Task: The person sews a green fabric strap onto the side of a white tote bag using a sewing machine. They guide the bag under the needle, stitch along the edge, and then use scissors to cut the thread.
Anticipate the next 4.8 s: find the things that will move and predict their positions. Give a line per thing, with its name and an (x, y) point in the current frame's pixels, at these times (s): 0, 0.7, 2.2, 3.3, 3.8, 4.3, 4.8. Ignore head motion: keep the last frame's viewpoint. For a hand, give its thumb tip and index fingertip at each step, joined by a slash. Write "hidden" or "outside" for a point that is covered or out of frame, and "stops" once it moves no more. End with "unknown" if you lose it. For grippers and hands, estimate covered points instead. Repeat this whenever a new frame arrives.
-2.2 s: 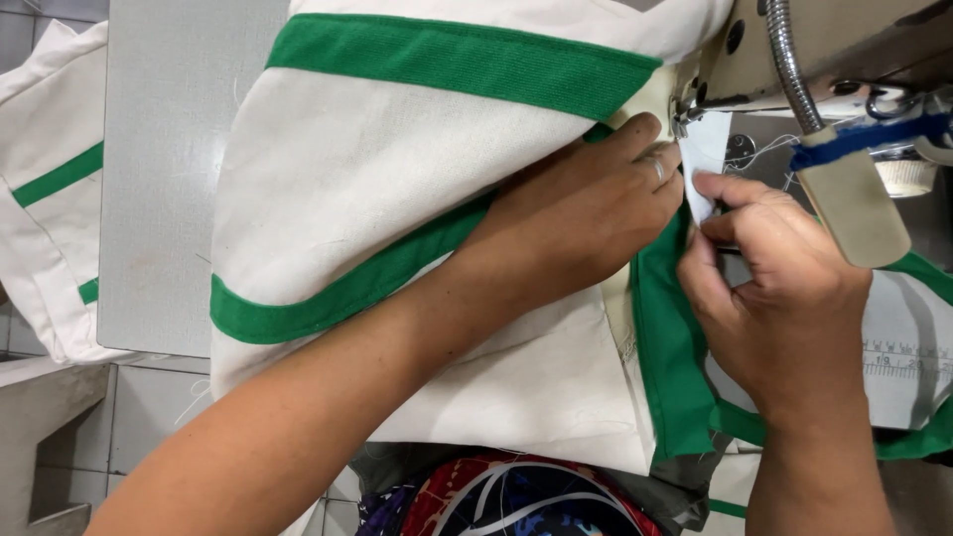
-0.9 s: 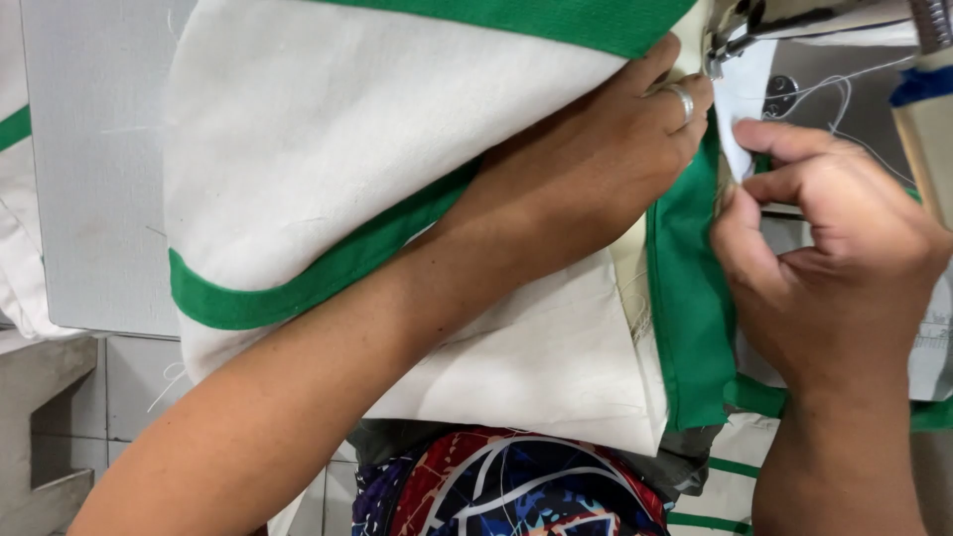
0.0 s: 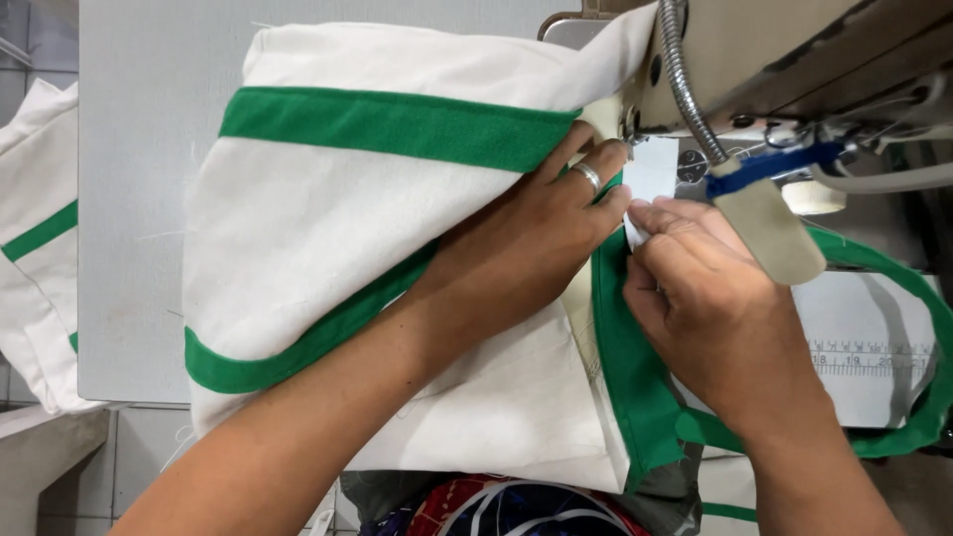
white tote bag with green straps: (424, 253) (424, 254) (431, 248) (438, 245) (432, 251) (438, 239) (408, 234)
left hand: (558, 209)/(605, 210) (578, 207)/(593, 229) (610, 220)/(621, 204) (611, 259)/(623, 223) (611, 407)/(612, 366) (569, 369)/(581, 374) (557, 365)/(565, 369)
right hand: (646, 252)/(657, 279) (650, 249)/(656, 278) (644, 243)/(669, 277) (661, 272)/(673, 253) (608, 509)/(642, 432) (698, 353)/(693, 344) (624, 319)/(641, 344)

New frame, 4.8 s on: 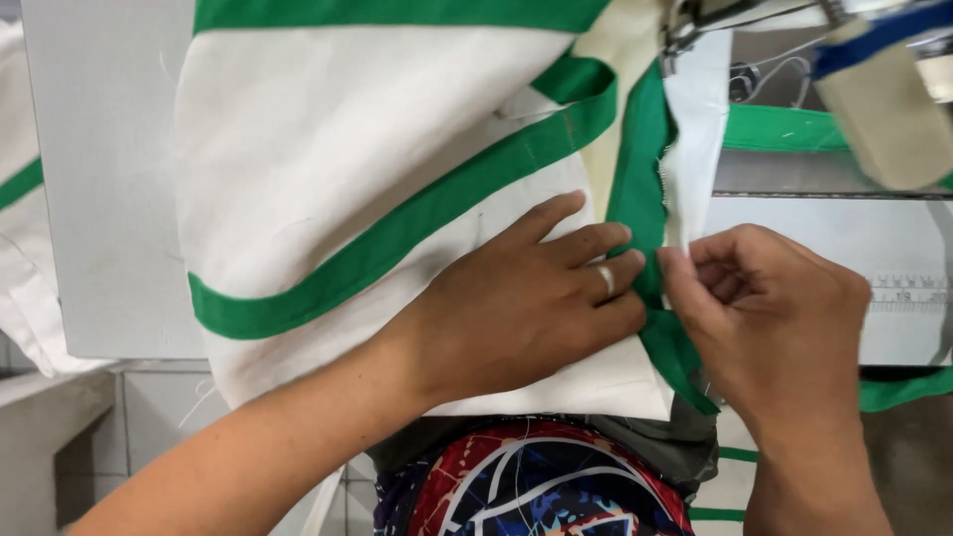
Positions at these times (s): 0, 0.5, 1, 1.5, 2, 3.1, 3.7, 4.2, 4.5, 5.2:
white tote bag with green straps: (432, 164) (418, 175) (428, 175) (424, 184) (422, 184) (431, 179) (441, 178) (429, 178) stops
left hand: (607, 304)/(615, 308) (619, 263)/(635, 268) (628, 253)/(661, 230) (679, 219)/(662, 233) (676, 231)/(654, 248) (650, 304)/(652, 225) (665, 275)/(655, 236) (648, 304)/(640, 238) (654, 303)/(658, 243) (620, 232)/(644, 238)
right hand: (672, 255)/(692, 281) (689, 264)/(695, 283) (687, 264)/(717, 301) (686, 284)/(701, 300) (694, 284)/(706, 308) (680, 311)/(685, 256) (677, 311)/(665, 276) (676, 315)/(665, 270) (671, 317)/(658, 274) (661, 313)/(688, 318)

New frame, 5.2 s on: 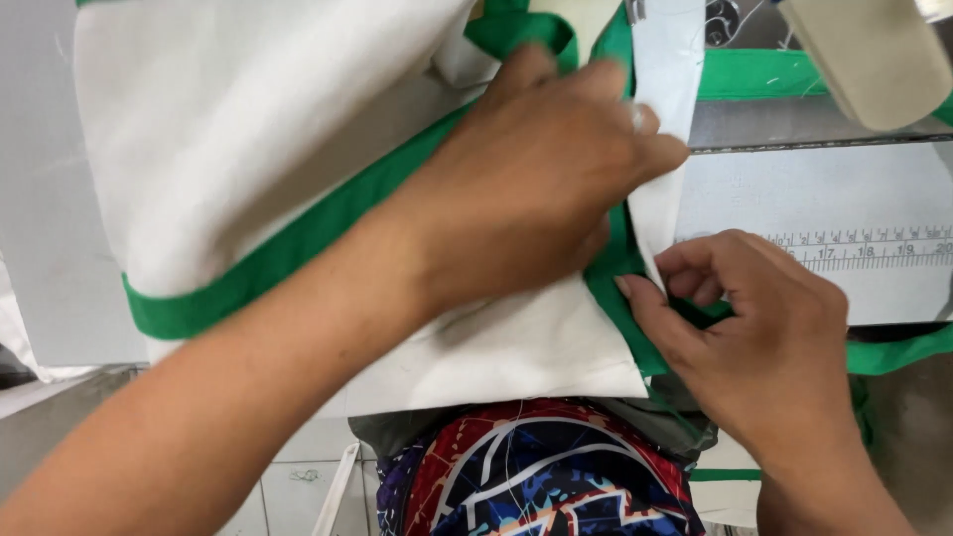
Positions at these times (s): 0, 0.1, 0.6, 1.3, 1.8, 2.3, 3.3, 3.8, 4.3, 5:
white tote bag with green straps: (375, 152) (374, 147) (357, 153) (372, 157) (387, 149) (386, 154) (357, 161) (356, 164) (368, 170) (394, 157)
left hand: (586, 197)/(611, 202) (594, 159)/(604, 191) (586, 66)/(606, 119) (611, 253)/(611, 196) (633, 277)/(623, 221) (621, 288)/(613, 223) (659, 164)/(658, 215) (655, 201)/(645, 230) (612, 290)/(625, 209) (630, 297)/(630, 206)
right hand: (641, 283)/(669, 287) (651, 283)/(678, 299) (663, 267)/(684, 293) (644, 278)/(642, 248) (651, 291)/(625, 262) (628, 298)/(670, 294) (658, 271)/(680, 310) (677, 275)/(701, 322) (651, 297)/(640, 286) (652, 296)/(642, 266)

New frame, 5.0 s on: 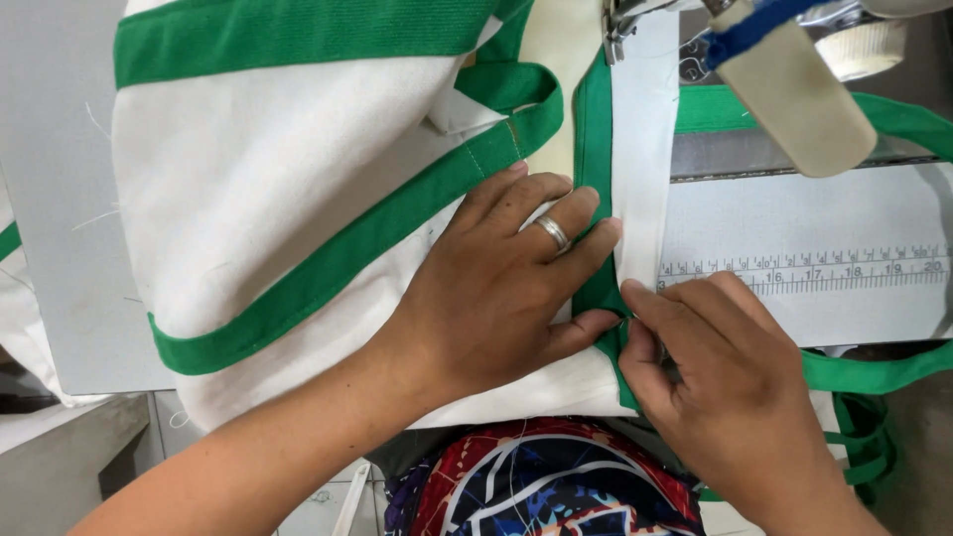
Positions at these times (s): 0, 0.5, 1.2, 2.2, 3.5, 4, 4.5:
white tote bag with green straps: (387, 191) (386, 192) (393, 193) (384, 186) (364, 157) (344, 150) (346, 181)
left hand: (616, 318)/(609, 232) (614, 318)/(592, 239) (626, 272)/(610, 207) (625, 269)/(612, 149) (610, 256)/(606, 109) (599, 261)/(599, 110) (576, 294)/(582, 154)
right hand: (635, 317)/(624, 289) (630, 318)/(618, 286) (657, 250)/(683, 192) (626, 268)/(632, 155) (693, 271)/(697, 155) unknown

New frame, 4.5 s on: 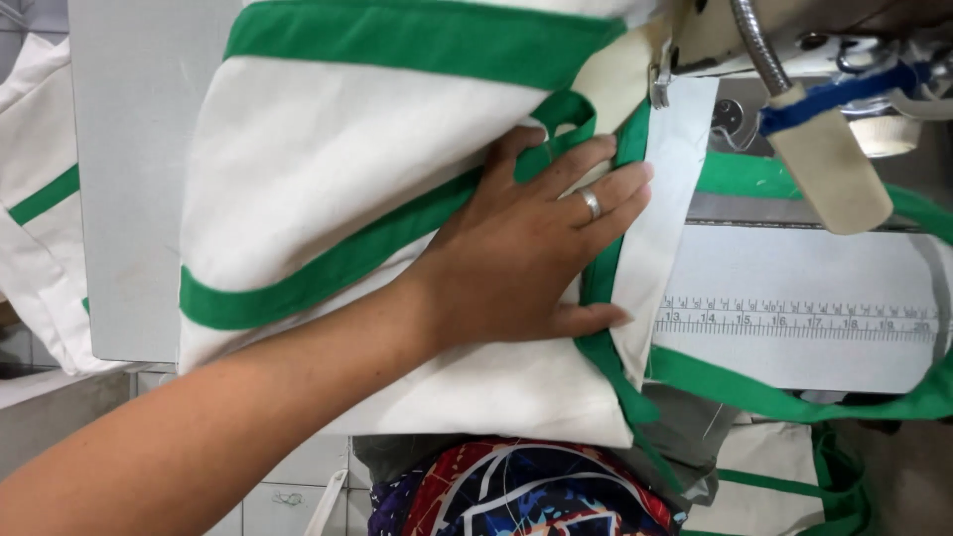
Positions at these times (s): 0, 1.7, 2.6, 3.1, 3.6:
white tote bag with green straps: (424, 194) (457, 224) (457, 224) (473, 221) (466, 213)
left hand: (615, 319)/(638, 195) (879, 310)/(871, 378) outside (679, 237)/(694, 248) (660, 163)/(620, 199)
right hand: (903, 374)/(883, 352) outside (801, 328)/(770, 295) outside (871, 210)/(881, 206)

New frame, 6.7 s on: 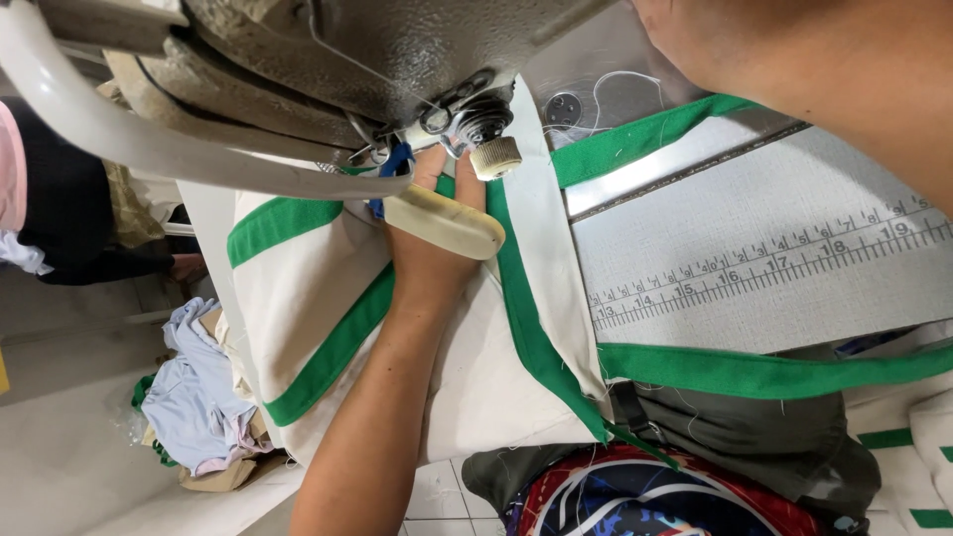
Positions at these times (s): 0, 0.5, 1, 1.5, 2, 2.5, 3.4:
white tote bag with green straps: (410, 283) (414, 281) (411, 281) (400, 289) (382, 283) (365, 296) (354, 294)
left hand: (481, 165)/(488, 181) (478, 162)/(483, 183) (472, 152)/(476, 176) (471, 142)/(480, 142) (448, 174)/(458, 154) (484, 239)/(464, 202) (467, 241)/(448, 209)

